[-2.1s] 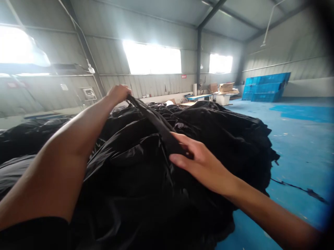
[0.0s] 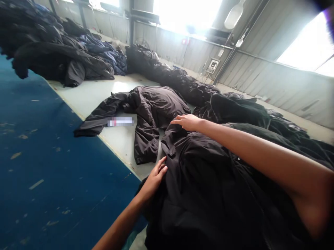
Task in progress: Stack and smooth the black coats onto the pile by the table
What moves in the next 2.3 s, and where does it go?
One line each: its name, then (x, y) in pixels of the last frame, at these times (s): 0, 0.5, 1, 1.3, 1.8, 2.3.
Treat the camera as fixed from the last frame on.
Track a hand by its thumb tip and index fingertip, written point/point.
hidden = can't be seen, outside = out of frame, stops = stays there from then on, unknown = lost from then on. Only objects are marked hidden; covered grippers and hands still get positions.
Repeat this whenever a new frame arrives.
black coat: (206, 181) (199, 178) (222, 177) (236, 172) (249, 190) (277, 206)
left hand: (169, 166)/(166, 157) (177, 182)/(160, 162) (182, 178)/(175, 167) (257, 197)/(243, 180) outside outside
right hand: (183, 127)/(171, 124) (174, 140)/(169, 139) (211, 105)/(206, 107) (269, 97)/(266, 99) (308, 166)/(294, 156) outside

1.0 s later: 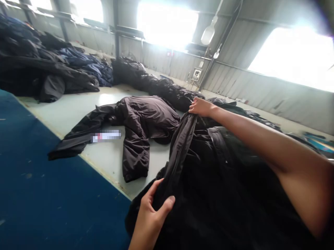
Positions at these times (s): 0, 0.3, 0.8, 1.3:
black coat: (214, 184) (226, 178) (241, 193) (265, 208)
left hand: (174, 194)/(166, 180) (244, 205)/(230, 188) outside outside
right hand: (197, 113)/(193, 115) (244, 103)/(242, 104) (286, 162)/(274, 154) outside/(323, 194)

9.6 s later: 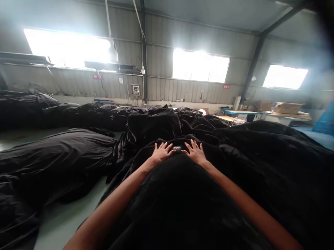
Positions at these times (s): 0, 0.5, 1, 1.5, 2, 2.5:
black fleece coat with neck label: (175, 194) (177, 194) (177, 202) (181, 202) (168, 212) (184, 234)
dark gray-black coat: (60, 156) (60, 156) (60, 156) (60, 156) (60, 156) (61, 173)
left hand: (176, 149)/(173, 143) (176, 161)/(176, 145) (176, 162)/(175, 147) (176, 161)/(174, 150) (150, 155)/(151, 147) (15, 239)/(10, 232)
right hand: (182, 150)/(186, 142) (182, 157)/(178, 157) (184, 154)/(185, 146) (185, 158)/(185, 149) unknown

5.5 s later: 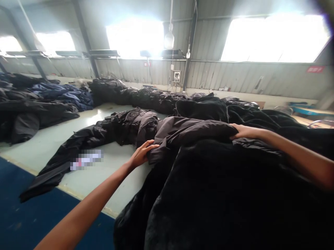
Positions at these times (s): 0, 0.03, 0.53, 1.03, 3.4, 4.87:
dark gray-black coat: (183, 132) (183, 132) (163, 130) (174, 138) (217, 169) (206, 173)
left hand: (152, 154)/(157, 146) (153, 152)/(158, 146) (144, 118)/(141, 114) (140, 163)/(148, 150) (170, 139)/(165, 136) unknown
right hand: (228, 136)/(222, 124) (225, 135)/(219, 123) (175, 133)/(169, 121) (204, 138)/(198, 124) outside (254, 155)/(244, 149)

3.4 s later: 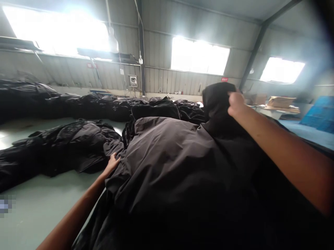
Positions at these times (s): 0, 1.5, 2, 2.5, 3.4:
dark gray-black coat: (175, 163) (166, 170) (166, 165) (181, 169) (190, 168)
right hand: (223, 90)/(217, 90) (190, 144)/(185, 141) (190, 144)/(186, 141) (222, 133)/(215, 132) (228, 177)/(223, 156)

